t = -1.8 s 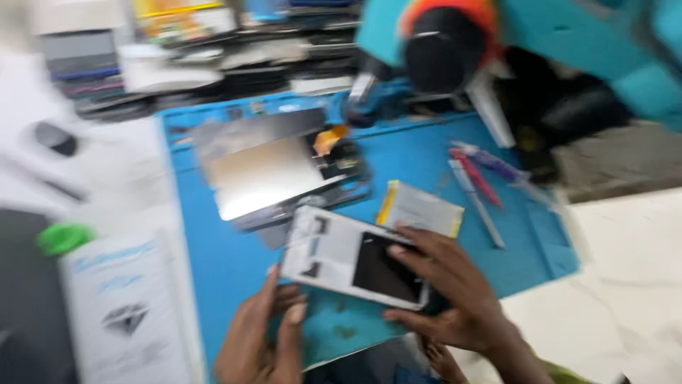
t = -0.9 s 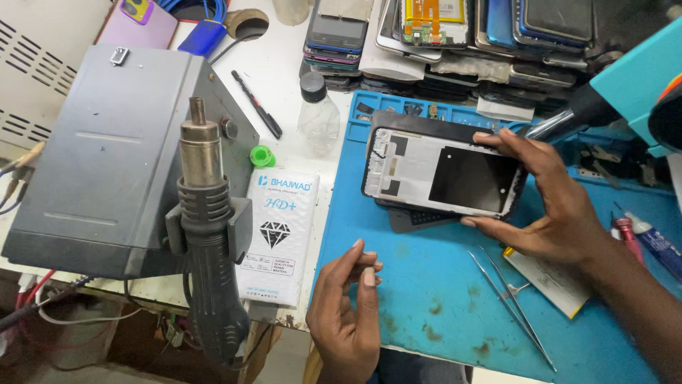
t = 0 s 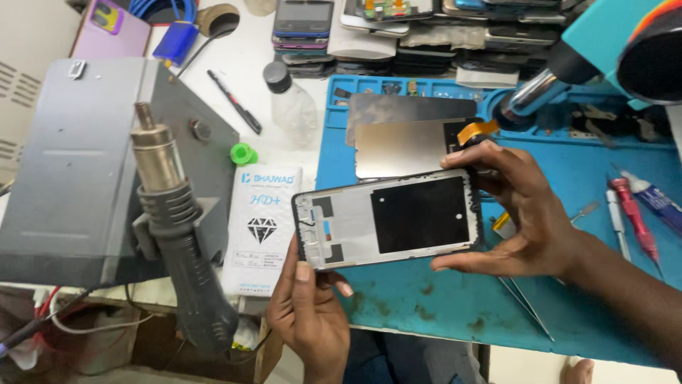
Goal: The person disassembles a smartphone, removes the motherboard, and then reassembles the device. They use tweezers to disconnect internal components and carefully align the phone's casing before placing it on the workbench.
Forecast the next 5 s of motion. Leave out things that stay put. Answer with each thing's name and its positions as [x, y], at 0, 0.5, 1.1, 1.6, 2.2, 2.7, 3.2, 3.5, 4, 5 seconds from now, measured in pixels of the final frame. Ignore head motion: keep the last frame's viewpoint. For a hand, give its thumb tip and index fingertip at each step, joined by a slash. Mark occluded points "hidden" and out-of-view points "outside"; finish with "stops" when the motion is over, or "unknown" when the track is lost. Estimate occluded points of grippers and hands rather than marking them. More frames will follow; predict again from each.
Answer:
smartphone mid-frame chassis: [386, 220] [389, 219] [382, 223] [382, 210] [428, 224] [406, 203] [413, 193] [412, 192] [413, 214] [564, 222]
left hand: [302, 269]/[299, 235] [302, 265]/[297, 228] [319, 288]/[287, 222] [300, 272]/[307, 219] [298, 261]/[328, 234] [335, 252]/[350, 222] [361, 266]/[358, 218] [362, 274]/[354, 216] [363, 263]/[371, 233] [410, 277]/[408, 240]
right hand: [442, 270]/[477, 150] [452, 280]/[502, 142] [453, 255]/[473, 135] [445, 232]/[441, 130] [481, 265]/[472, 173] [460, 246]/[457, 133] [472, 210]/[468, 115] [472, 206]/[465, 113] [474, 247]/[459, 146] [663, 253]/[561, 248]

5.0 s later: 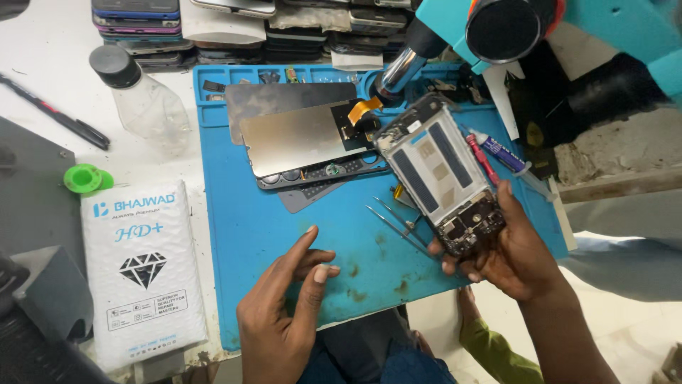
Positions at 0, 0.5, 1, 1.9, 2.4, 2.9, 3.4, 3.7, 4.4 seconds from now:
smartphone mid-frame chassis: [441, 176] [341, 238] [315, 264] [267, 312] [296, 269] [256, 274] [309, 271] [308, 318] [305, 325]
curved metal tweezers: [403, 228] [403, 228] [403, 228] [403, 228] [403, 228] [403, 228] [384, 227] [374, 226] [454, 267]
phone motherboard: [470, 225] [396, 278] [361, 317] [298, 377] [340, 306] [353, 269] [362, 242] [350, 274] [341, 280]
left hand: [323, 267]/[311, 229] [272, 250]/[275, 220] [221, 246]/[224, 206] [202, 270]/[224, 202] [218, 301]/[202, 209] [168, 324]/[181, 218] [253, 328]/[214, 292] outside/[209, 353] outside/[219, 364]
right hand: [511, 182]/[444, 199] [425, 248]/[380, 253] [363, 329]/[361, 286] outside/[279, 310] [336, 317]/[349, 269] [325, 331]/[303, 300] [372, 268]/[375, 212] [390, 265]/[384, 235] [453, 284]/[457, 264]

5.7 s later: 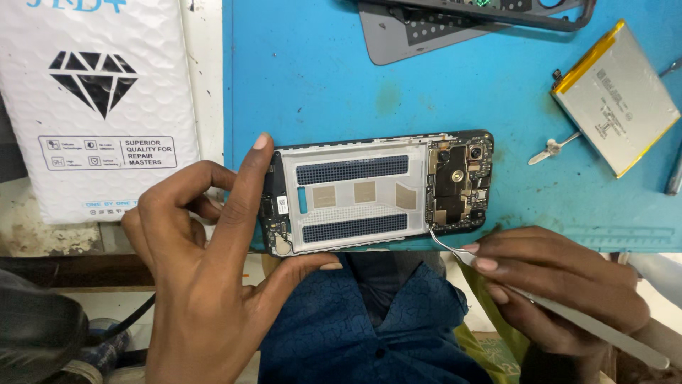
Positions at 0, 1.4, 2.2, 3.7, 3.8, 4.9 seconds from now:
smartphone mid-frame chassis: [375, 193] [375, 197] [369, 191] [361, 191] [361, 191] [368, 191]
curved metal tweezers: [549, 302] [472, 292] [632, 283] [586, 271] [578, 264] [578, 262]
left hand: [333, 270]/[267, 156] [322, 273]/[261, 159] [431, 279]/[437, 252] [433, 275]/[425, 248] [431, 276]/[423, 248] [424, 267]/[419, 252]
right hand: [483, 280]/[485, 254] [448, 303]/[449, 295] [628, 289]/[598, 254] [522, 245]/[545, 236] [519, 242]/[541, 231] [525, 229]/[532, 228]

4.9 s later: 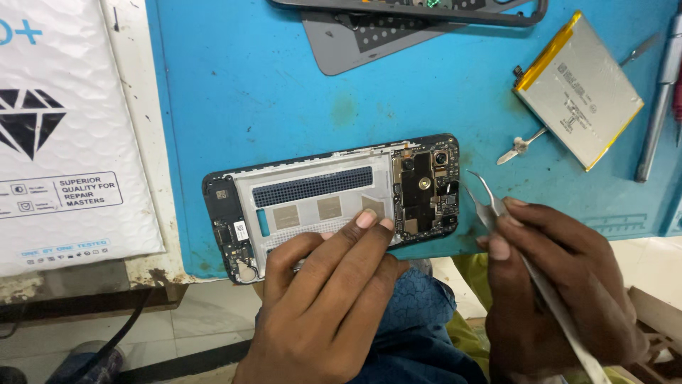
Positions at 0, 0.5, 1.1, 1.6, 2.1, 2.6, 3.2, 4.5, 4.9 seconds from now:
smartphone mid-frame chassis: [332, 207] [330, 207] [332, 209] [338, 206] [336, 205] [334, 205] [335, 207] [350, 221] [353, 223]
curved metal tweezers: [538, 277] [549, 271] [567, 265] [542, 307] [503, 298] [469, 297] [461, 297] [490, 298] [471, 301]
phone motherboard: [425, 188] [425, 189] [425, 195] [425, 195] [421, 192] [417, 193] [424, 193] [400, 187] [403, 189]
left hand: [398, 280]/[391, 265] [399, 283]/[390, 265] [402, 276]/[390, 268] [396, 272]/[392, 262] [395, 272]/[392, 262] [382, 287]/[388, 245] [377, 272]/[383, 250] [392, 272]/[326, 196] [390, 275]/[330, 202]
right hand: [496, 230]/[503, 228] [499, 227]/[512, 226] [516, 232]/[531, 231] [503, 323]/[512, 287] [491, 296]/[489, 278] [465, 325]/[473, 303] [452, 328]/[460, 300] [489, 324]/[491, 292] [477, 347]/[475, 308]

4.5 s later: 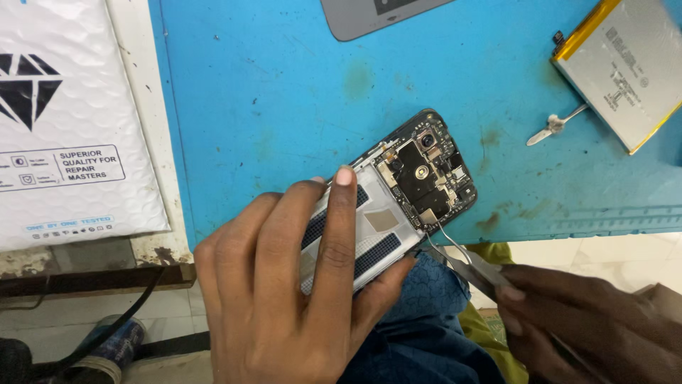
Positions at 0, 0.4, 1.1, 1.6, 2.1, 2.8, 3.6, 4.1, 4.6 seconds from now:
smartphone mid-frame chassis: [368, 211] [370, 213] [371, 208] [357, 210] [357, 193] [402, 244] [389, 219] [386, 207] [423, 234]
curved metal tweezers: [506, 299] [486, 300] [609, 249] [620, 44] [637, 3] stops
phone motherboard: [425, 174] [426, 176] [432, 171] [417, 165] [534, 53] outside stops
left hand: [409, 266]/[344, 184] [406, 269]/[347, 190] [409, 266]/[345, 183] [392, 254]/[311, 180] [402, 252]/[314, 162] [431, 334]/[353, 182] [240, 169]/outside [300, 186]/[75, 7] [402, 259]/[345, 252]
right hand: [506, 325]/[509, 291] [493, 348]/[493, 308] [577, 250]/[589, 224] [564, 161]/[595, 117] [606, 89]/[647, 12] [503, 274]/[480, 216] [424, 326]/[466, 286] [453, 299]/[446, 268] [441, 217]/[485, 199]

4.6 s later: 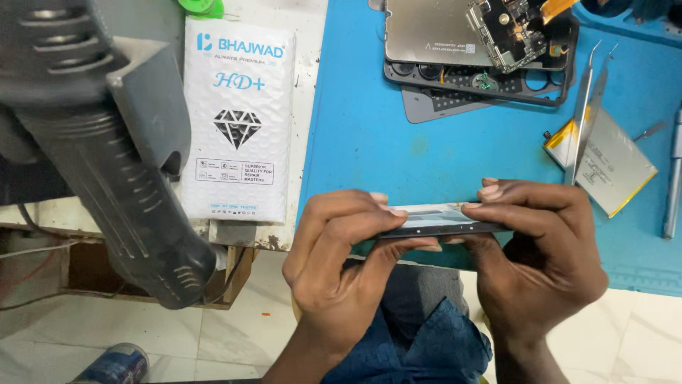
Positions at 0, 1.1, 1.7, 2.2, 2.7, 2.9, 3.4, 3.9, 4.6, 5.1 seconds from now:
smartphone mid-frame chassis: [439, 221] [439, 218] [431, 210] [434, 214] [436, 221] [428, 216] [435, 222] [430, 225] [380, 263] [402, 217]
left hand: [425, 234]/[394, 211] [389, 218]/[383, 220] [379, 203]/[363, 202] [416, 234]/[372, 213] [403, 222]/[380, 233] [409, 218]/[378, 222] [389, 225]/[380, 236] [375, 182]/[340, 133] [333, 168]/[324, 111] [355, 190]/[309, 149]
right hand: [452, 219]/[479, 207] [474, 207]/[487, 209] [468, 199]/[483, 196] [466, 212]/[484, 197] [464, 210]/[490, 217] [461, 201]/[484, 200] [498, 208]/[496, 212] [485, 255]/[520, 233] [372, 316]/[446, 271] [461, 269]/[485, 233]

